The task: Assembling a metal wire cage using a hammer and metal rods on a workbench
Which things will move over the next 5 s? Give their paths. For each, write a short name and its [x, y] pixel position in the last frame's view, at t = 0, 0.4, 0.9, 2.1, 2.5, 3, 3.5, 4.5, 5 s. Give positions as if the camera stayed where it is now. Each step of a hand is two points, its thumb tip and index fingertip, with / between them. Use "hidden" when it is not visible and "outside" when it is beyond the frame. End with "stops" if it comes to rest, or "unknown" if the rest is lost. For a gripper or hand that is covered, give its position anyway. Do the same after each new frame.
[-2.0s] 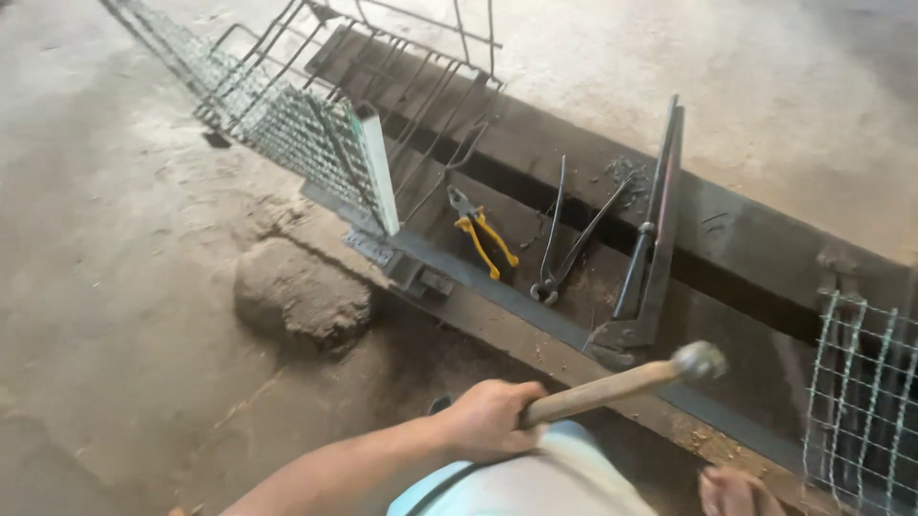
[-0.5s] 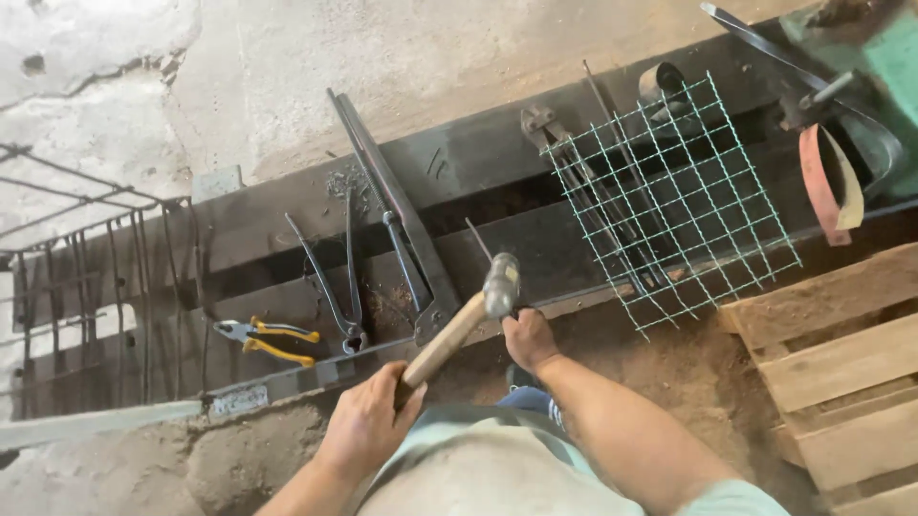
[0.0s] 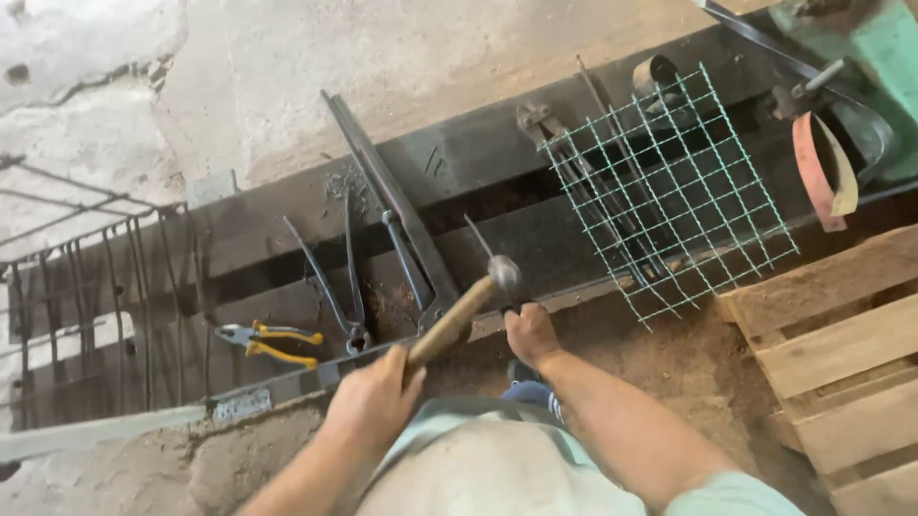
ball-peen hammer with wooden handle: [456, 320] [448, 310] [463, 321] [430, 306] [429, 296] [385, 319] [395, 353] [441, 298] [457, 301]
left hand: [422, 372]/[407, 370] [410, 371]/[389, 368] [420, 378]/[406, 362] [405, 367]/[382, 364] [418, 390]/[401, 379] [388, 414]/[383, 414] [392, 435]/[384, 427] [432, 378]/[411, 375] [439, 369]/[424, 364]
right hand: [510, 314]/[516, 329] [511, 315]/[516, 328] [513, 316]/[514, 323] [503, 310]/[505, 320] [499, 323]/[514, 334] [491, 324]/[514, 341] [511, 323]/[525, 339] [522, 314]/[532, 319] [521, 312]/[527, 327]

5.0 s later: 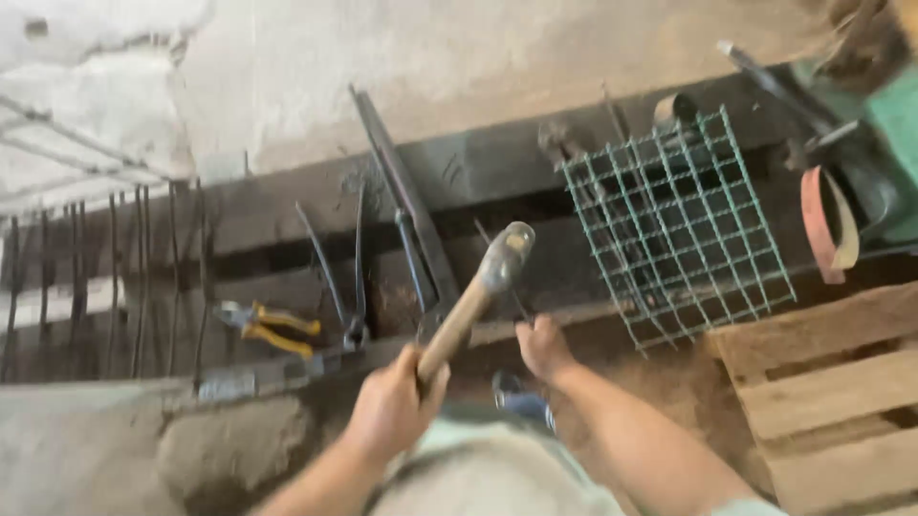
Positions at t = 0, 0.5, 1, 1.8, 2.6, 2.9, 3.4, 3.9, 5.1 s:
ball-peen hammer with wooden handle: [468, 308] [443, 310] [490, 316] [510, 306] [522, 324] [524, 318] [510, 333] [522, 351] [504, 338]
thin dark metal rod: [506, 278] [505, 273] [513, 270] [529, 280] [531, 274] [538, 280] stops
left hand: [443, 373]/[428, 367] [429, 378]/[405, 386] [462, 385]/[445, 377] [481, 379]/[465, 370] [490, 388]/[477, 380] [495, 390]/[479, 378] [479, 396]/[457, 391] [494, 414]/[468, 412] [480, 399]/[459, 397]
right hand: [521, 326]/[525, 342] [528, 342]/[541, 345] [535, 336]/[539, 354] [551, 343]/[560, 360] [560, 343]/[544, 338] [565, 346]/[572, 363] [567, 349]/[572, 360] [560, 359]/[554, 364] [559, 357]/[566, 369]

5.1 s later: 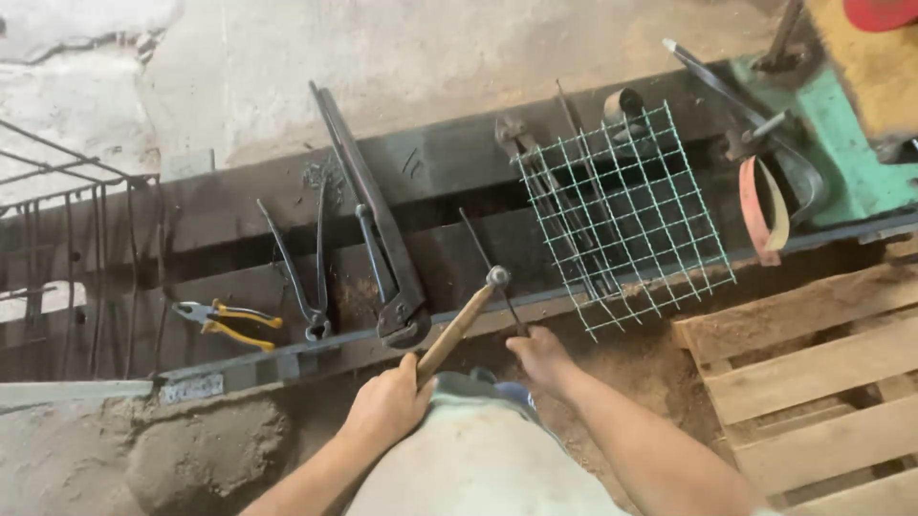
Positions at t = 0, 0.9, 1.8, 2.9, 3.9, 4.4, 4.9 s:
ball-peen hammer with wooden handle: [458, 325] [453, 318] [451, 317] [357, 304] [450, 241] [440, 233] [351, 333]
thin dark metal rod: [492, 271] [488, 273] [483, 269] [518, 333] [561, 388] [546, 342] [500, 286]
left hand: [433, 385]/[414, 384] [425, 373]/[410, 375] [427, 376]/[404, 376] [449, 262]/[426, 269] [487, 235]/[477, 245] [480, 232]/[466, 233] [427, 302]/[423, 314]
right hand: [512, 343]/[518, 354] [515, 322]/[518, 330] [515, 324]/[525, 323] [540, 379]/[540, 397] [575, 428]/[575, 425] [566, 406]/[559, 414] [515, 350]/[513, 339]

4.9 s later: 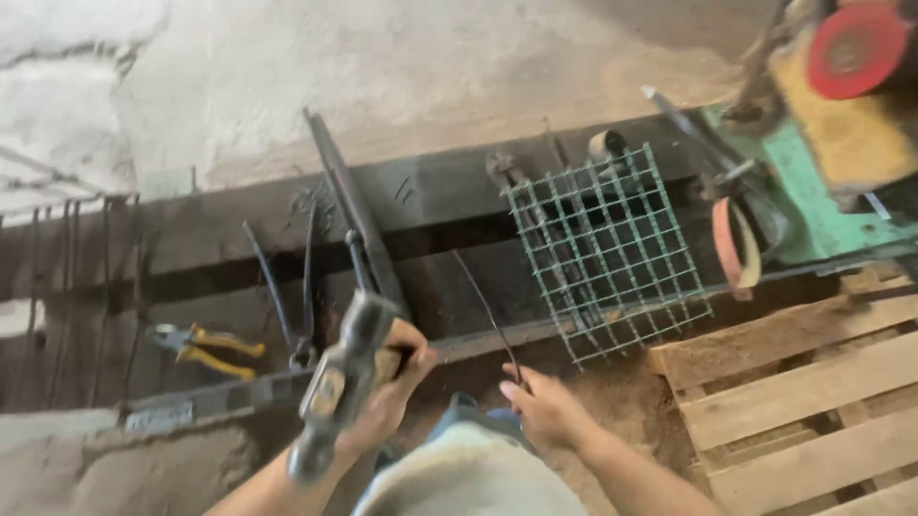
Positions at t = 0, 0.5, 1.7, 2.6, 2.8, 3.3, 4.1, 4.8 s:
ball-peen hammer with wooden handle: [351, 376] [387, 421] [390, 385] [441, 335] [432, 350] [416, 367] [455, 354] [448, 352]
thin dark metal rod: [492, 318] [465, 317] [472, 309] [471, 313] [470, 309] [482, 286] stops
left hand: [429, 344]/[424, 355] [393, 461]/[380, 452] [376, 459]/[368, 441] [424, 404]/[408, 396] [416, 412]/[397, 418] [404, 434]/[392, 430] [428, 417]/[408, 408] [423, 415]/[400, 410]
right hand: [507, 384]/[504, 371] [500, 386]/[510, 368] [486, 371]/[494, 384] [493, 372]/[484, 383] [489, 370]/[482, 384] [480, 347]/[487, 364] [485, 338]/[491, 358] [491, 344]/[495, 358]

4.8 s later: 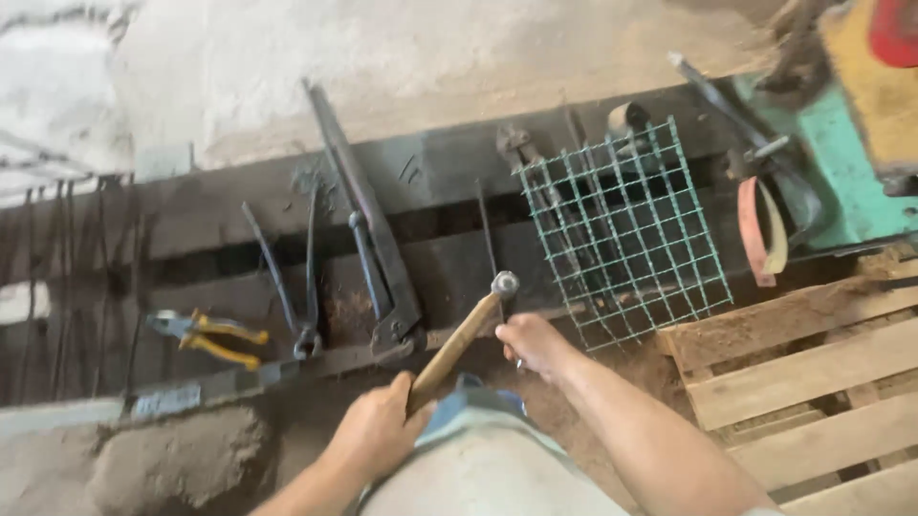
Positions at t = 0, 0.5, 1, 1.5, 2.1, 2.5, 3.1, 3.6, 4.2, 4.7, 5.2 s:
ball-peen hammer with wooden handle: [458, 343] [473, 340] [468, 344] [463, 347] [438, 344] [421, 353] [445, 331] [455, 330] [456, 337] [433, 371] [296, 468]
thin dark metal rod: [495, 269] [496, 271] [497, 271] [501, 263] [507, 269] [503, 264] [479, 269] [480, 271] [481, 276] [482, 284] [453, 321]
left hand: [432, 408]/[408, 402] [446, 409]/[425, 392] [437, 407]/[415, 402] [437, 406]/[414, 405] [425, 415]/[410, 404] [411, 423]/[397, 411] [432, 397]/[415, 390] [438, 392]/[421, 385] [437, 400]/[419, 392] [412, 437]/[391, 426] outside
right hand: [502, 333]/[505, 347] [499, 334]/[505, 347] [500, 333]/[509, 344] [507, 335]/[508, 341] [509, 340]/[506, 351] [503, 340]/[493, 343] [508, 333]/[495, 342] [513, 341]/[502, 353] [517, 347]/[509, 357] [508, 356]/[501, 366] [498, 385]/[505, 364]

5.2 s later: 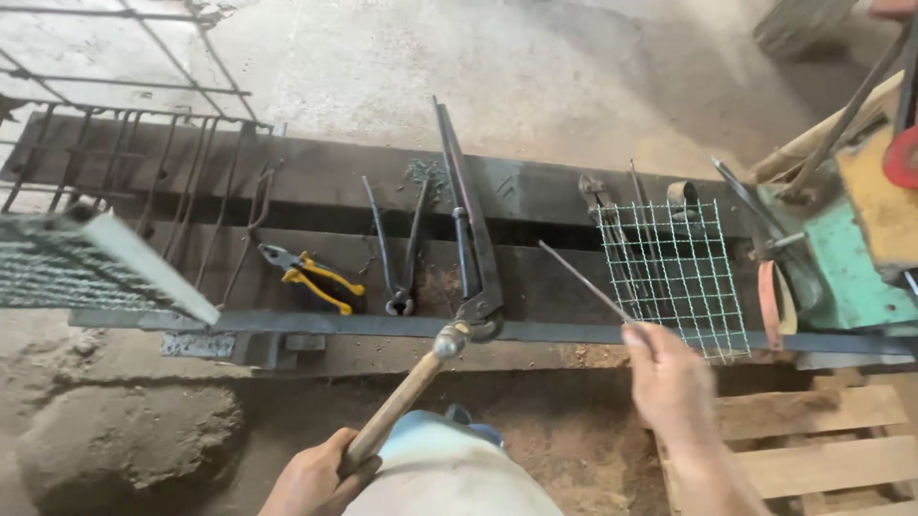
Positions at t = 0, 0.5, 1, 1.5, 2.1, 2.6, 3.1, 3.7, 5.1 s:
ball-peen hammer with wooden handle: [396, 403] [319, 429] [385, 387] [475, 238] [546, 240] [511, 315] [522, 304] [544, 294] [539, 310]
thin dark metal rod: [592, 288] [496, 459] [393, 465] [520, 275] [585, 289] [577, 304] [554, 311] [552, 323] [559, 323]
left hand: [376, 463]/[363, 451] [296, 512]/[294, 491] [364, 503]/[360, 485] [529, 314]/[521, 318] [561, 304]/[556, 310] [490, 362]/[480, 340] [496, 345]/[483, 327] [512, 332]/[498, 313] [492, 332]/[481, 315]
right hand: [630, 340]/[628, 330] [560, 470]/[536, 450] [384, 473]/[399, 446] [523, 376]/[505, 353] [592, 345]/[577, 339] [574, 347]/[550, 359] [560, 352]/[550, 359] [560, 354]/[549, 362] [566, 361]/[558, 370]

